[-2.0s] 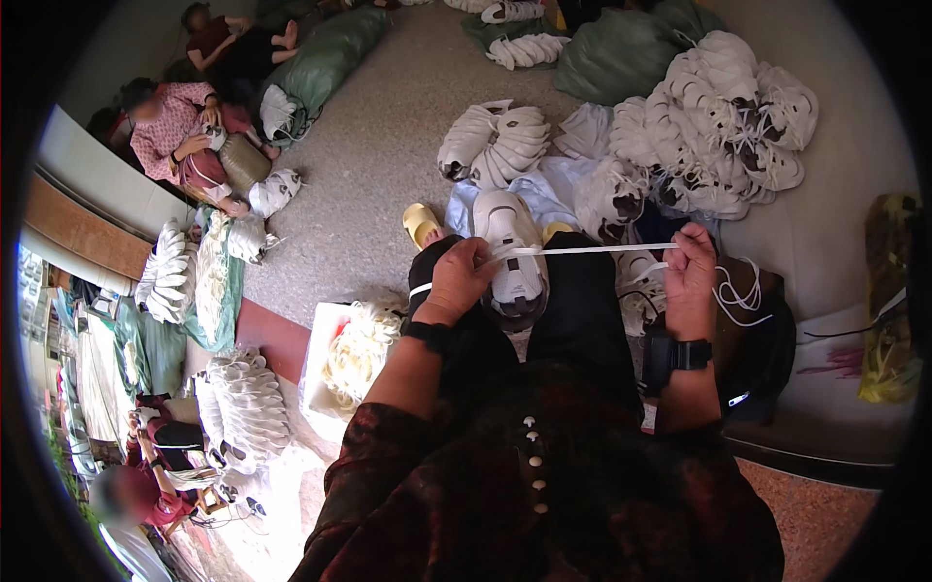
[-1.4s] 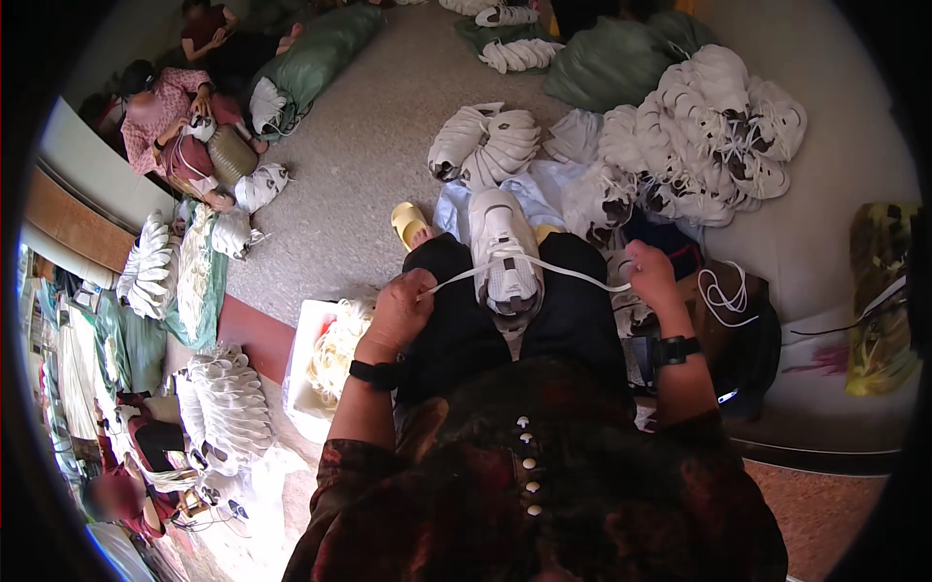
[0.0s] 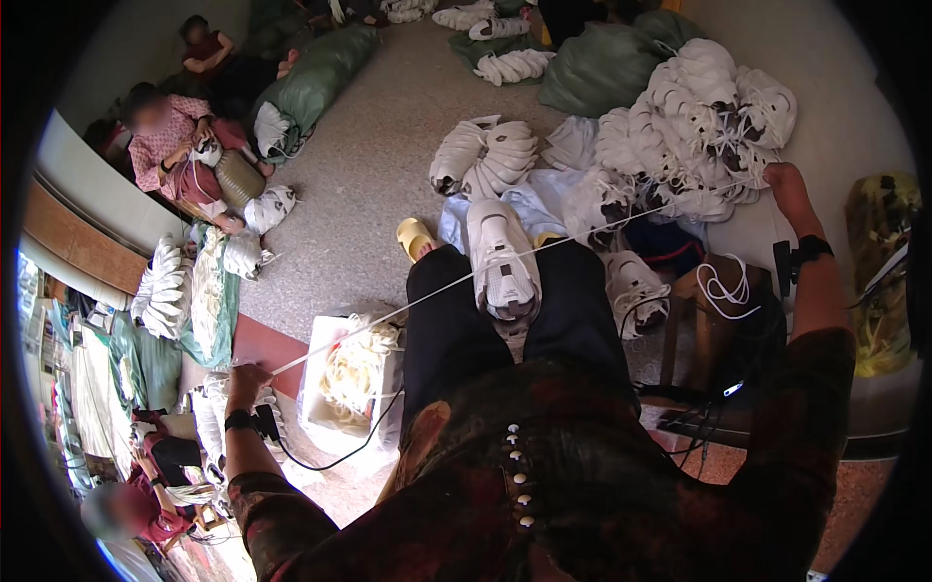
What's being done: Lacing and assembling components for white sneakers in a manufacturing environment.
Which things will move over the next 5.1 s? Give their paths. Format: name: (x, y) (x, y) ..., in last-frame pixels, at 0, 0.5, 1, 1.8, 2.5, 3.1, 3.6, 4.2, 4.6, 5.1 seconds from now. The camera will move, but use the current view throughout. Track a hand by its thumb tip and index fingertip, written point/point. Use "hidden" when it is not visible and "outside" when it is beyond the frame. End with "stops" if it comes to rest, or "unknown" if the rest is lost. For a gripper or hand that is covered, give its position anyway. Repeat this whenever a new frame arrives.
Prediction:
white shoelace: (507, 260) (509, 261) (507, 263) (484, 258) (485, 263) (479, 252) (481, 253) (477, 257) (492, 256) (499, 259)
left hand: (265, 376)/(262, 378) (448, 299)/(447, 302) (486, 272)/(480, 277) (519, 269)/(513, 271) (478, 293)/(471, 292) (482, 266)/(479, 260) (481, 261)/(476, 263) (483, 272)/(481, 270) (477, 278)/(479, 271) (511, 292)/(516, 281)
right hand: (766, 179)/(771, 181) (596, 241)/(603, 246) (531, 261)/(545, 261) (525, 273)/(527, 265) (525, 263)/(527, 262) (504, 278)/(497, 266) (507, 274)/(496, 263) (499, 269)/(499, 266) (508, 292)/(510, 294) (526, 286)/(532, 289)

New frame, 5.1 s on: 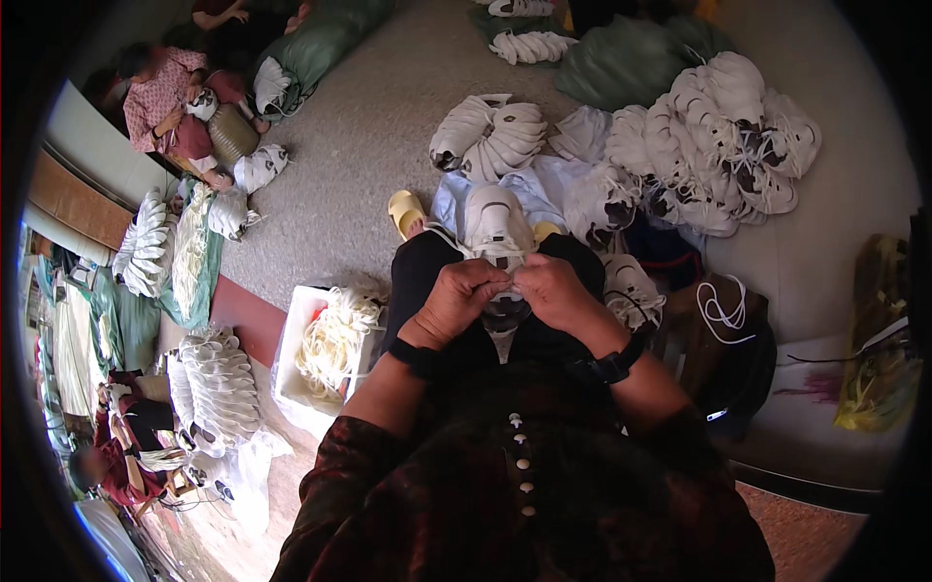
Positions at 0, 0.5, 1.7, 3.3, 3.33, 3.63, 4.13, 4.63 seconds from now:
left hand: (504, 290)/(511, 279) (483, 273)/(478, 273) (491, 267)/(493, 264) (491, 278)/(490, 273) stops
right hand: (520, 285)/(527, 289) (515, 267)/(514, 266) (517, 261)/(511, 257) (522, 266)/(520, 266) (522, 266)/(520, 265) (522, 268)/(519, 266) (521, 264)/(519, 263) (507, 265)/(504, 258)

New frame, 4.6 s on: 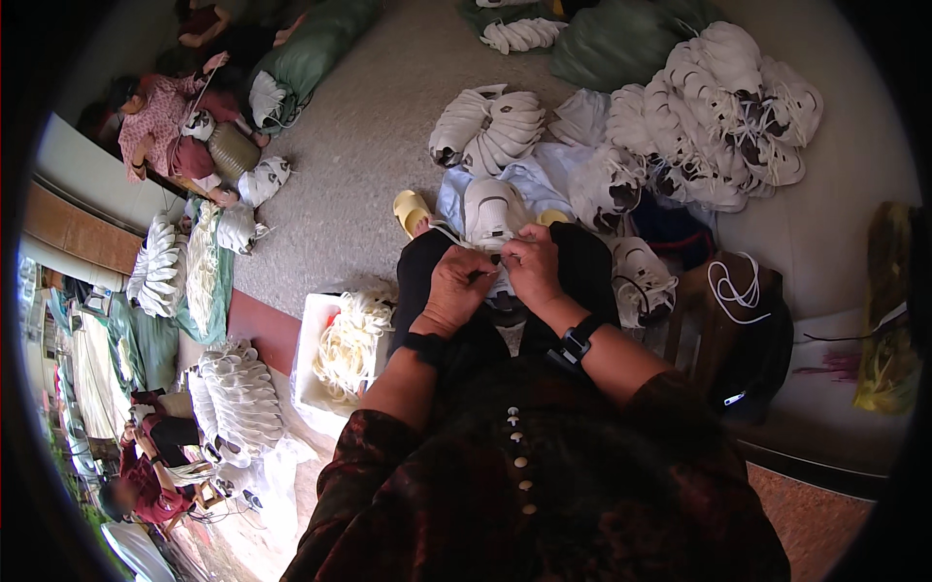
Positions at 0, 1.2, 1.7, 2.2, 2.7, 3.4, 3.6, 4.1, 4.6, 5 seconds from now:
left hand: (491, 275)/(490, 270) (492, 255)/(498, 241) (473, 266)/(471, 261) (473, 260)/(474, 252) (305, 323)/(305, 316) (479, 243)/(478, 246) (486, 248)/(485, 249) (471, 247)/(467, 240) (478, 257)/(457, 244) (424, 268)/(419, 260)
right hand: (512, 258)/(508, 252) (521, 264)/(516, 251) (522, 260)/(523, 250) (530, 243)/(530, 249) (652, 226)/(659, 215) (529, 238)/(532, 244) (528, 237)/(531, 240) (525, 258)/(532, 238) (536, 252)/(542, 253) (609, 257)/(613, 257)

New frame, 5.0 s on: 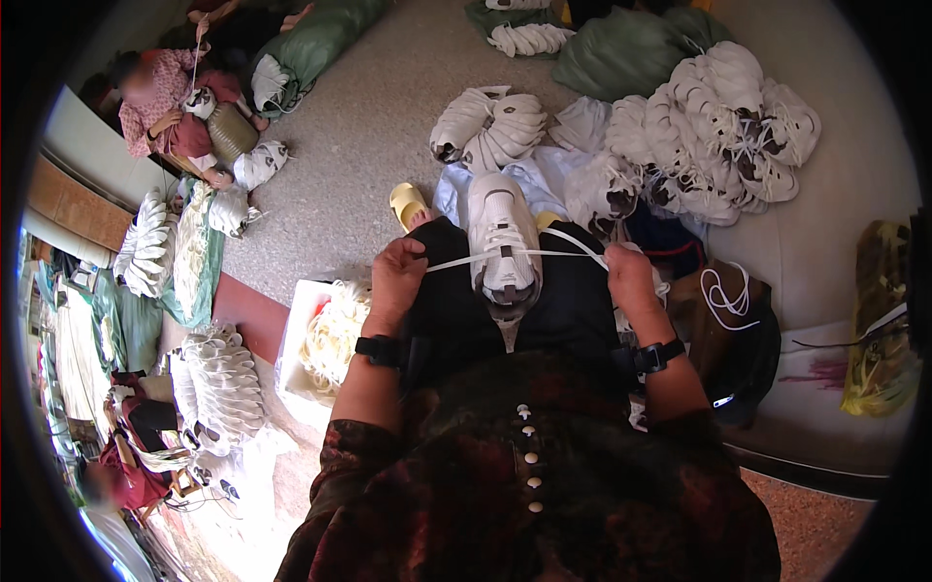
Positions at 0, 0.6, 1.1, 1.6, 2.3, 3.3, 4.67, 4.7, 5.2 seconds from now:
left hand: (425, 257)/(420, 249) (481, 255)/(480, 237) (485, 247)/(475, 249) (477, 270)/(475, 268) (497, 242)/(491, 241) (462, 262)/(459, 259) (479, 254)/(472, 260) stops
right hand: (607, 258)/(611, 258) (538, 251)/(535, 239) (527, 249)/(534, 245) (541, 267)/(538, 263) (522, 246)/(521, 238) (566, 255)/(561, 248) (537, 242)/(545, 247) stops

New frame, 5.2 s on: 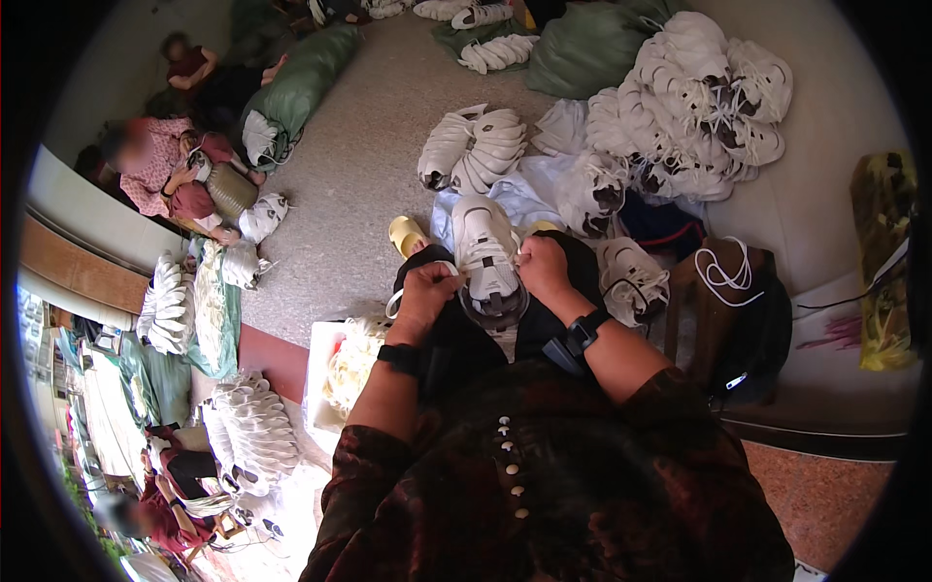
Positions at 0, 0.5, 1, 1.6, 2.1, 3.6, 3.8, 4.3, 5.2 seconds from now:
white shoelace: (486, 259) (480, 257) (470, 259) (465, 262) (474, 253) (489, 271) (490, 256) (490, 269) (489, 265)
left hand: (462, 278)/(456, 287) (499, 271)/(495, 276) (509, 267)/(505, 267) (449, 282)/(449, 281) (465, 260)/(462, 264) (465, 277)/(457, 269) (493, 270)/(486, 268) (427, 284)/(424, 284) (356, 333)/(355, 333)
right hand: (516, 254)/(524, 257) (515, 269)/(519, 267) (517, 262)/(520, 263) (490, 270)/(490, 270) (494, 278)/(482, 272) (539, 276)/(541, 281) (532, 272)/(529, 280) (567, 247)/(572, 255) (636, 225)/(638, 226)

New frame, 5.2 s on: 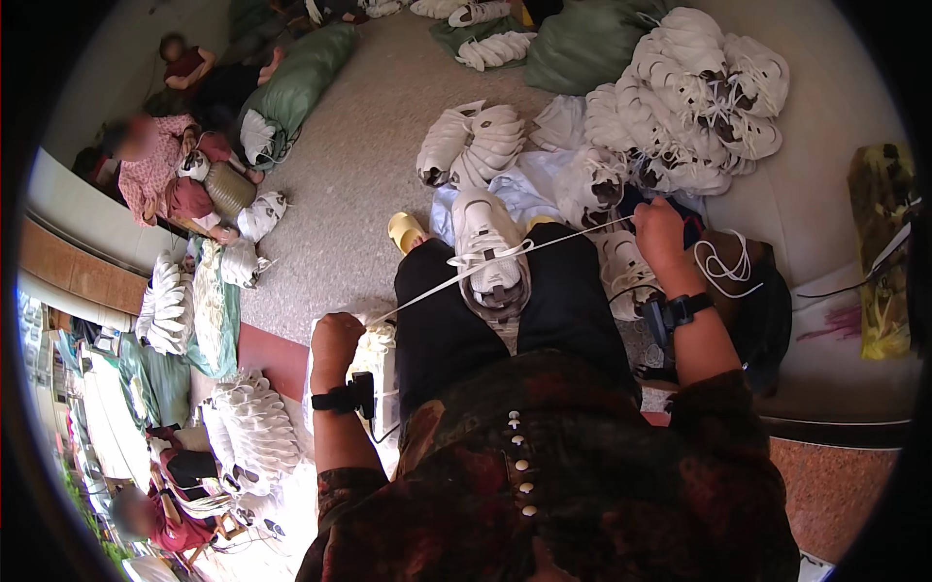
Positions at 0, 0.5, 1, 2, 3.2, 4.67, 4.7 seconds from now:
left hand: (357, 327)/(356, 327) (495, 288)/(495, 288) (502, 269)/(503, 265) (510, 272)/(510, 275) (462, 267)/(459, 259) (465, 284)/(461, 268) (465, 284)/(461, 267)
right hand: (636, 218)/(638, 218) (526, 252)/(530, 258) (526, 255)/(529, 256) (522, 275)/(523, 273) (485, 277)/(479, 271) (492, 285)/(494, 280) (491, 284)/(492, 279)

